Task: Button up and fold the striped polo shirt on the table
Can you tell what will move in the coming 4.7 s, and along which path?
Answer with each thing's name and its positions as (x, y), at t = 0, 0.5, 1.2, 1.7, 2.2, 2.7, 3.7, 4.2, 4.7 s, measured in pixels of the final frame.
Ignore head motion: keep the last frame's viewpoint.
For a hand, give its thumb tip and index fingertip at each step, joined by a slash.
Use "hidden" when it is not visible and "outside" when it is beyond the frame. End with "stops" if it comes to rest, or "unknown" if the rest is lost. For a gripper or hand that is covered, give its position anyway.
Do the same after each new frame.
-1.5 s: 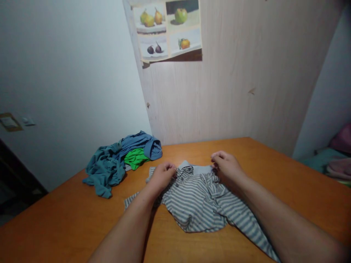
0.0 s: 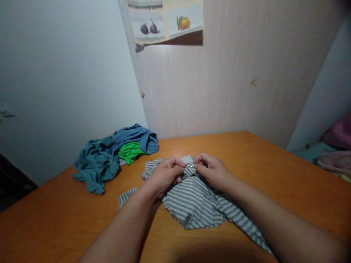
left hand: (186, 171)/(185, 167) (188, 172)/(185, 171) (186, 173)/(184, 172) (186, 172)/(185, 172) (187, 170)/(187, 170) (181, 163)/(182, 165) (184, 172)/(183, 171) (188, 171)/(185, 172) (190, 171)/(186, 172)
right hand: (196, 166)/(195, 166) (194, 169)/(192, 167) (191, 173)/(192, 174) (191, 170)/(193, 173) (191, 168)/(194, 172) (199, 158)/(200, 164) (198, 164)/(196, 166) (190, 172)/(191, 174) (188, 172)/(193, 173)

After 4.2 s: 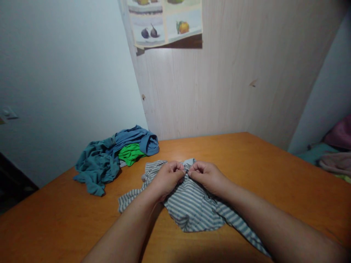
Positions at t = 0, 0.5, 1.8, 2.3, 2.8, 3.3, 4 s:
left hand: (187, 173)/(185, 174) (190, 173)/(186, 173) (190, 174)/(191, 169) (189, 176)/(189, 166) (187, 171)/(187, 172) (185, 169)/(184, 174) (182, 176)/(182, 178)
right hand: (190, 173)/(191, 176) (188, 174)/(193, 174) (191, 168)/(193, 174) (196, 163)/(198, 168) (200, 154)/(200, 161) (195, 158)/(195, 163) (192, 185)/(191, 187)

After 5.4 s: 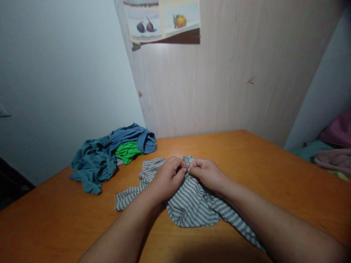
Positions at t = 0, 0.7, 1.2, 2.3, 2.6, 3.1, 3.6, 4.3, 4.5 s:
gray and white striped polo shirt: (192, 199) (192, 200) (191, 192) (189, 198) (188, 199) (189, 197) (186, 194) (191, 198) (191, 198)
left hand: (185, 170)/(186, 172) (189, 174)/(188, 166) (174, 158)/(171, 156) (137, 152)/(136, 152) (149, 150)/(146, 147) (169, 164)/(170, 163) (154, 154)/(155, 154) (183, 172)/(189, 161) (182, 172)/(184, 171)
right hand: (189, 170)/(192, 173) (190, 168)/(192, 171) (196, 159)/(196, 162) (208, 180)/(194, 180) (197, 162)/(192, 169) (199, 162)/(198, 163) (204, 163)/(201, 160) (203, 163)/(199, 162) (204, 163)/(200, 162)

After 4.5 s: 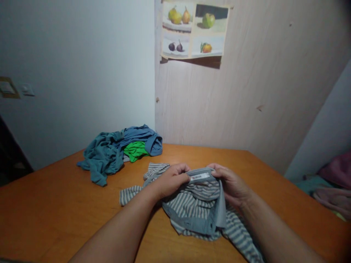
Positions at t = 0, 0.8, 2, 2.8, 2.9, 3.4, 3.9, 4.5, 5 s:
left hand: (190, 180)/(191, 179) (195, 177)/(190, 181) (193, 179)/(195, 172) (188, 172)/(191, 173) (189, 173)/(190, 175) (190, 174)/(190, 180) (189, 174)/(190, 175) (180, 162)/(178, 164) (177, 161)/(175, 163)
right hand: (212, 175)/(208, 174) (207, 176)/(206, 177) (205, 171)/(202, 175) (204, 171)/(203, 178) (203, 171)/(203, 179) (202, 172)/(203, 180) (205, 168)/(206, 176) (206, 174)/(207, 175) (210, 171)/(210, 173)

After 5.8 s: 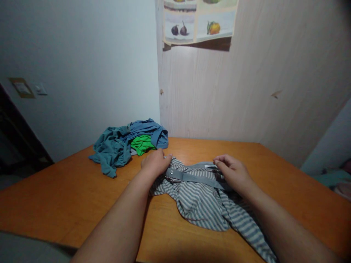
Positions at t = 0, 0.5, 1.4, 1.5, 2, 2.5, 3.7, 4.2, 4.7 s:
gray and white striped polo shirt: (200, 196) (200, 196) (201, 194) (201, 194) (200, 195) (206, 196) (211, 198) (201, 207) (197, 210)
left hand: (171, 156)/(165, 159) (187, 153)/(185, 150) (189, 168)/(186, 171) (185, 163)/(182, 168) (180, 169)/(178, 167) (194, 189)/(194, 192) (208, 232)/(206, 231) (196, 170)/(193, 171) (187, 192)/(189, 190)
right hand: (215, 161)/(214, 163) (209, 164)/(209, 156) (221, 159)/(224, 148) (219, 160)/(217, 158) (220, 178)/(216, 180) (224, 164)/(219, 162) (204, 173)/(200, 165) (213, 161)/(211, 163) (208, 197)/(204, 194)

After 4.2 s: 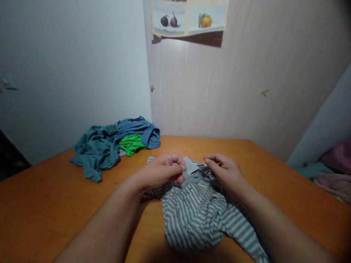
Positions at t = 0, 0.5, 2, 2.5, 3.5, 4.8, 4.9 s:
left hand: (188, 171)/(185, 172) (179, 194)/(182, 192) (191, 181)/(192, 178) (192, 181)/(192, 178) (190, 183)/(192, 179) (190, 178)/(189, 174) (190, 179)/(189, 174)
right hand: (206, 160)/(203, 162) (201, 197)/(196, 195) (198, 177)/(201, 176) (198, 178)/(201, 181) (199, 176)/(200, 178) (194, 181)/(193, 182) (195, 181)/(193, 182)

